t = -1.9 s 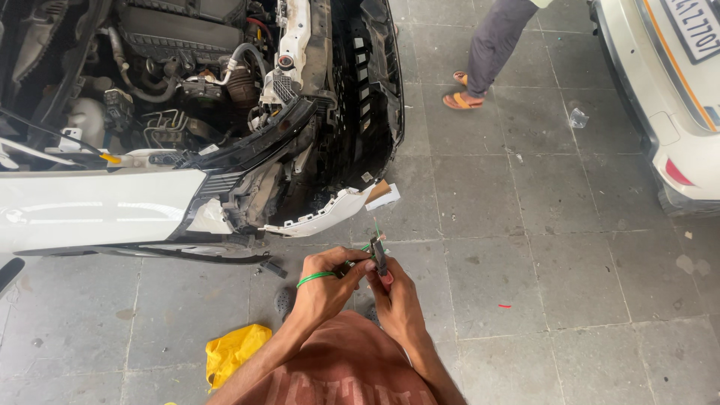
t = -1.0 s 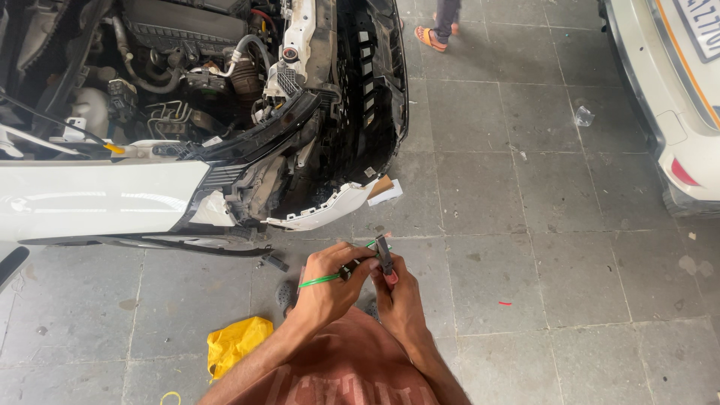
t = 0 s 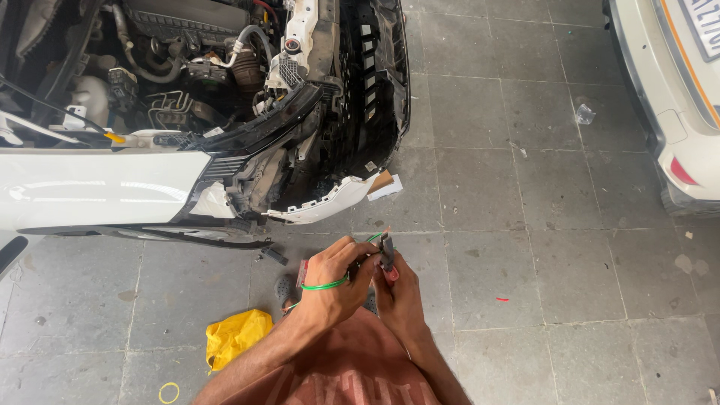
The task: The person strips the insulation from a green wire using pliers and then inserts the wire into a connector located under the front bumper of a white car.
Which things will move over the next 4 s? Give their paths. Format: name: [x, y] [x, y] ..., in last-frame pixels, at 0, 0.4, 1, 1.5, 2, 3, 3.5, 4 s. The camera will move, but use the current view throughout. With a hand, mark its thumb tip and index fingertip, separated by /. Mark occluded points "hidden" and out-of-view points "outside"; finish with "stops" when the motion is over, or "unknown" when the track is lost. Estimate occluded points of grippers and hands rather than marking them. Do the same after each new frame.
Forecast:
red-handled pliers: [388, 259] [389, 258] [391, 236] [384, 236] [369, 232] [433, 248] [424, 260] [445, 268]
green wire: [328, 283] [328, 285] [329, 275] [357, 244] [347, 230] [300, 246] [329, 295] [333, 303]
left hand: [375, 259]/[374, 251] [377, 259]/[375, 250] [271, 261]/[282, 280] [385, 258]/[367, 236] [362, 240]/[344, 232] [341, 228]/[325, 224] [369, 260]/[359, 265] [375, 278]/[375, 267]
right hand: [377, 266]/[377, 258] [378, 266]/[378, 261] [379, 248]/[375, 242] [382, 255]/[380, 239] [364, 242]/[368, 228] [409, 252]/[414, 242] [387, 273]/[397, 252] [399, 278]/[412, 261]

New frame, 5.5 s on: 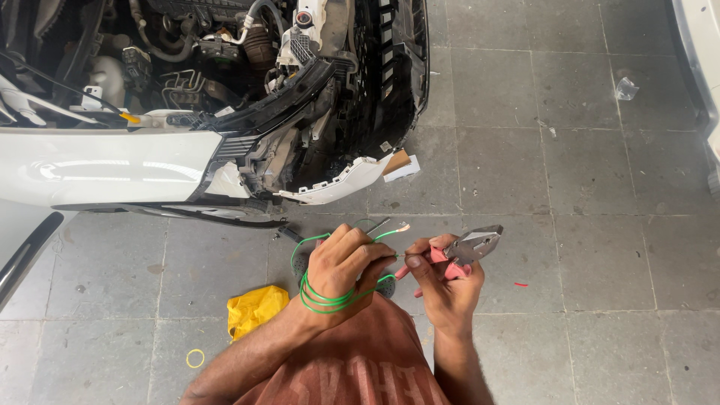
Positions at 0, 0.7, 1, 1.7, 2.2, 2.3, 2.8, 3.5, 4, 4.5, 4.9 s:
red-handled pliers: [461, 253] [466, 253] [461, 265] [449, 249] [448, 249] [446, 248] [437, 243] [452, 245] [430, 246] [398, 276] [435, 248]
green wire: [332, 297] [328, 270] [333, 269] [330, 288] [330, 287] [330, 292] [328, 291] [326, 276] [331, 283] [337, 295] [367, 270]
left hand: [387, 260]/[388, 252] [387, 253]/[376, 267] [385, 257]/[378, 276] [385, 264]/[384, 256] [386, 266]/[385, 262] [385, 264]/[385, 258] [383, 258]/[380, 253] [381, 256]/[379, 252] [369, 259]/[370, 248] [363, 279]/[368, 267] [340, 276]/[350, 287]
right hand: [414, 258]/[429, 241] [412, 274]/[435, 246] [404, 272]/[426, 253] [407, 261]/[418, 245] [406, 261]/[418, 243] [407, 263]/[418, 245] [416, 258]/[422, 239] [420, 261]/[433, 241] [407, 263]/[412, 245] [387, 302]/[386, 297] [417, 261]/[420, 255]

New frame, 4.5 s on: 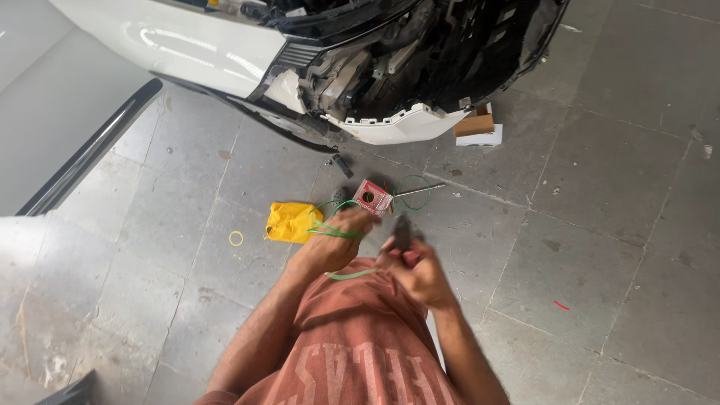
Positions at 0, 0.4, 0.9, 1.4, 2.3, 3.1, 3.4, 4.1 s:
red-handled pliers: [404, 240] [458, 228] [371, 195] [455, 106] [582, 3] outside outside [476, 2]
green wire: [335, 233] [371, 219] [313, 159] [344, 119] [480, 83] outside outside outside
left hand: [366, 228]/[378, 219] [339, 215]/[349, 230] [328, 224]/[337, 222] [379, 157]/[361, 159] [399, 161]/[402, 164] [245, 27]/[250, 23] outside [408, 179]/[403, 186]
right hand: [381, 260]/[383, 255] [431, 233]/[439, 228] [351, 224]/[352, 203] [433, 130]/[438, 117] [563, 37]/[565, 34] outside outside [467, 16]/[471, 16]

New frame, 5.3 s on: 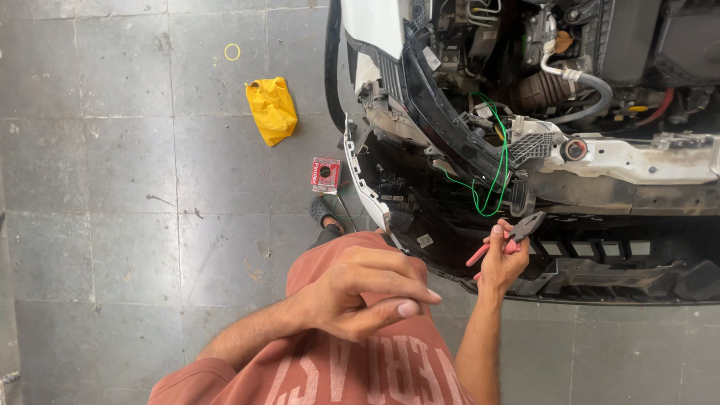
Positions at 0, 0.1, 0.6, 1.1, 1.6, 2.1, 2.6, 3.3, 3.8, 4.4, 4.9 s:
red-handled pliers: [513, 236] [511, 235] [504, 338] [492, 346] [463, 358] [446, 353] [448, 354] [446, 352] [444, 352] [499, 237] [435, 255]
left hand: [417, 310]/[436, 298] [414, 318]/[437, 306] [409, 339]/[433, 332] [385, 348]/[418, 350] [393, 354]/[409, 364] [396, 353]/[410, 363] [395, 352]/[411, 362] [394, 352]/[409, 366] [394, 352]/[410, 364] [361, 240]/[377, 224] [342, 170]/[343, 160]
right hand: [496, 226]/[502, 222] [492, 223]/[499, 221] [421, 348]/[461, 314] [409, 351]/[459, 322] [402, 352]/[452, 347] [400, 353]/[453, 354] [402, 351]/[457, 354] [401, 349]/[454, 353] [401, 349]/[453, 350] [471, 240]/[482, 228] [426, 262]/[429, 247]

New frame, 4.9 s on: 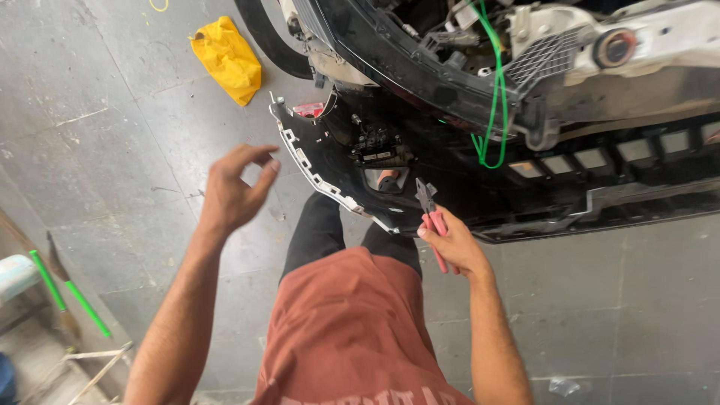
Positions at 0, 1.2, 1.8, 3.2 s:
red-handled pliers: [433, 219] [392, 135] [378, 140] [385, 150]
left hand: [276, 166]/[274, 150] [364, 132]/[374, 120] [362, 125]/[364, 126] [384, 139]/[386, 137]
right hand: [422, 232]/[426, 210] [389, 144]/[393, 128] [371, 149]/[380, 127] [375, 146]/[384, 137]

